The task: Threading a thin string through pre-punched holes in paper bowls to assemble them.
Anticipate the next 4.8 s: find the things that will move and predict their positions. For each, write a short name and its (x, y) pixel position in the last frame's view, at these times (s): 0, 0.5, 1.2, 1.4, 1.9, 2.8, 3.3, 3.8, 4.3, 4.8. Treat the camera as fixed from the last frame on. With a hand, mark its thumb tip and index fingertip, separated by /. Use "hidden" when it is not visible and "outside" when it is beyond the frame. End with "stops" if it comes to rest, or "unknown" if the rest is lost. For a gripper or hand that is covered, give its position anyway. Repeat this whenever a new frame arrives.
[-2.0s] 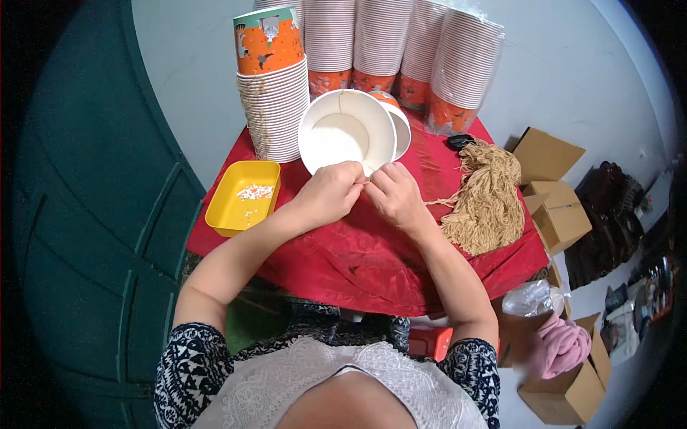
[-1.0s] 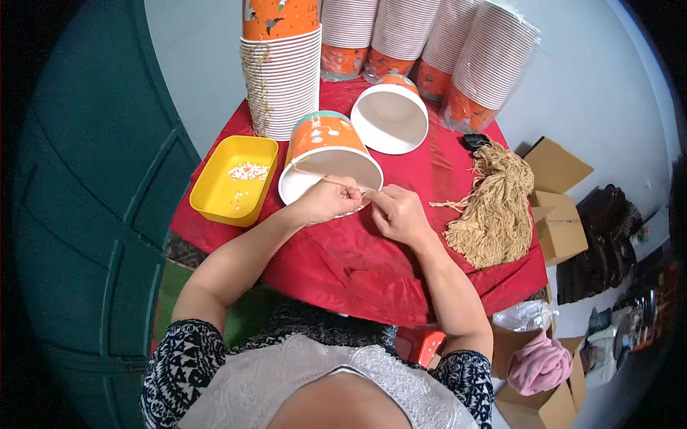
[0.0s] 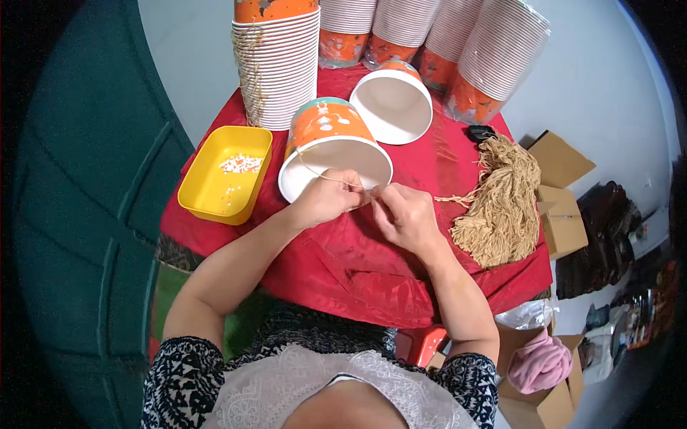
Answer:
thin tan string: (326, 178) (337, 196) (338, 195) (337, 196) (338, 196) (315, 230) (317, 231) (317, 231) (327, 222) (328, 225)
right hand: (375, 204)/(376, 198) (364, 217)/(370, 217) (361, 207)/(365, 210) (360, 206)/(365, 213) (352, 216)/(357, 213) (370, 201)/(375, 193) (367, 203)/(366, 202) (373, 196)/(374, 193) (370, 197)/(369, 183) (374, 195)/(370, 181)

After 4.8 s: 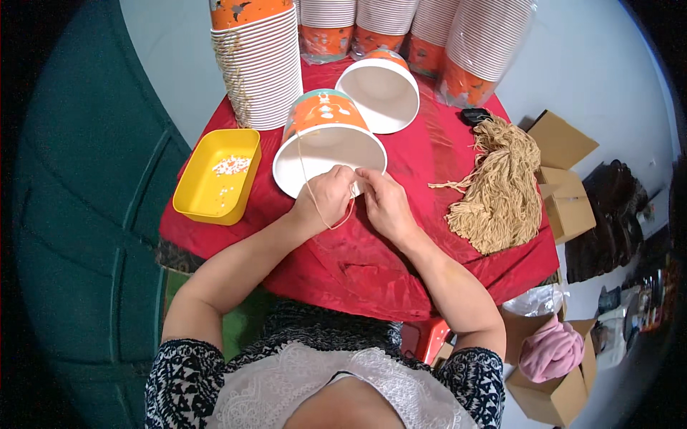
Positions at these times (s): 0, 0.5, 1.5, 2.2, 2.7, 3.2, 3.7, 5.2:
thin tan string: (322, 219) (318, 221) (319, 222) (315, 216) (318, 213) (319, 211) (328, 209) (314, 198)
left hand: (349, 184)/(348, 181) (350, 183)/(347, 182) (346, 183)/(344, 184) (350, 178)/(342, 190) (347, 178)/(347, 186) (349, 172)/(349, 183) (356, 170)/(354, 181) (350, 173)/(350, 183)
right hand: (367, 186)/(362, 171) (364, 188)/(354, 174) (362, 197)/(363, 195) (366, 202)/(366, 196) (364, 205)/(363, 200) (369, 194)/(365, 187) (369, 196)/(364, 190) (354, 212)/(356, 209)

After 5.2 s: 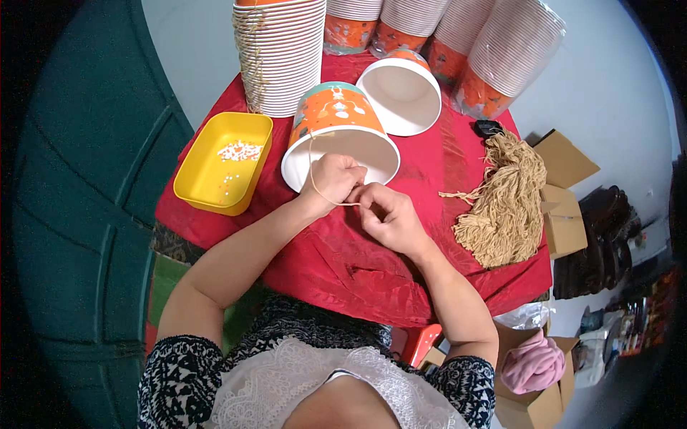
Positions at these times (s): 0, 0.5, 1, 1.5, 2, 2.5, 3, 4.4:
thin tan string: (322, 194) (345, 167) (347, 170) (347, 179) (348, 182) (342, 202) stops
left hand: (360, 171)/(358, 182) (362, 173)/(359, 184) (363, 172)/(361, 184) (363, 187)/(360, 189) (362, 193)/(359, 192) (359, 188)/(357, 189) (363, 193)/(360, 191) (365, 187)/(362, 189)
right hand: (362, 212)/(365, 210) (384, 207)/(390, 202) (376, 202)/(377, 197) (375, 205)/(374, 197) (376, 207)/(379, 205) (396, 195)/(400, 201) (377, 198)/(378, 192) (375, 200)/(378, 191)

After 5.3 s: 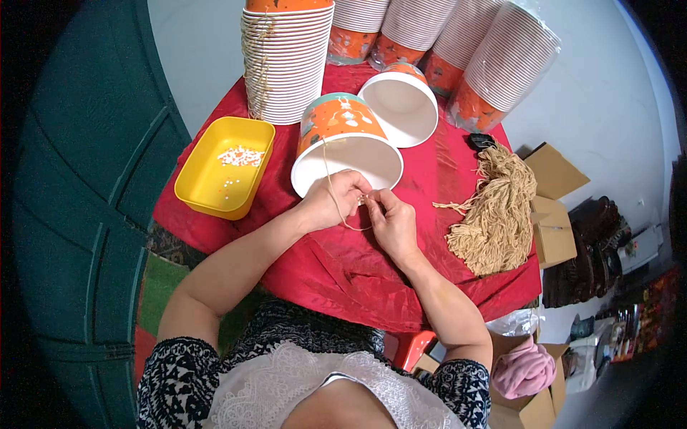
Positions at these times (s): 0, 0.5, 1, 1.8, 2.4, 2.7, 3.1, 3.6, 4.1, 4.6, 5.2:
orange printed paper bowl: (346, 147) (344, 147) (344, 147) (343, 146) (343, 147) (338, 147) (335, 146) (335, 145) (358, 136) (362, 170) (192, 60)
left hand: (359, 192)/(364, 193) (355, 201)/(352, 201) (354, 202)/(351, 202) (356, 197)/(352, 197) (357, 201)/(354, 202) (351, 197)/(349, 199) (348, 194)/(346, 195) (350, 196)/(342, 196) (342, 228)/(352, 223) (351, 219)/(314, 131) (171, 109)/(126, 64)
right hand: (369, 200)/(371, 200) (367, 199)/(372, 197) (368, 204)/(370, 201) (366, 202)/(366, 199) (367, 201)/(365, 201) (368, 204)/(367, 202) (372, 211)/(370, 206) (370, 206)/(371, 208) (397, 175)/(384, 184) (404, 189)/(402, 175) (415, 187)/(418, 160)

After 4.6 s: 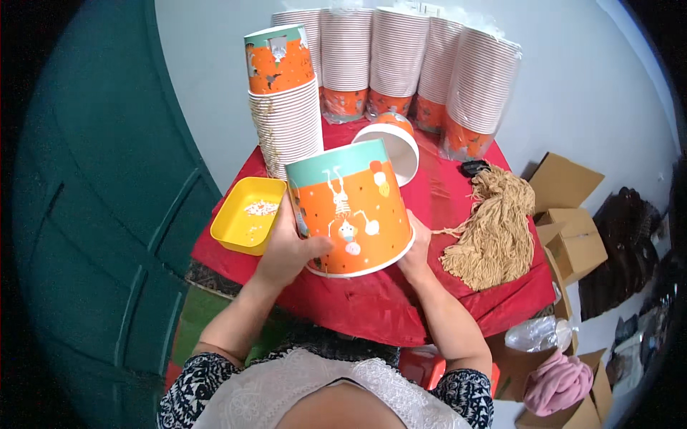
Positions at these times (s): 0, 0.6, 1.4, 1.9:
orange printed paper bowl: (347, 208) (214, 139) (223, 19) (276, 19)
left hand: (331, 242)/(306, 183) (204, 173)/(167, 140) (225, 20)/(195, 29) (268, 23)/(246, 15)
right hand: (390, 220)/(387, 209) (398, 217)/(397, 194) (392, 218)/(386, 211) (386, 222)/(383, 218)

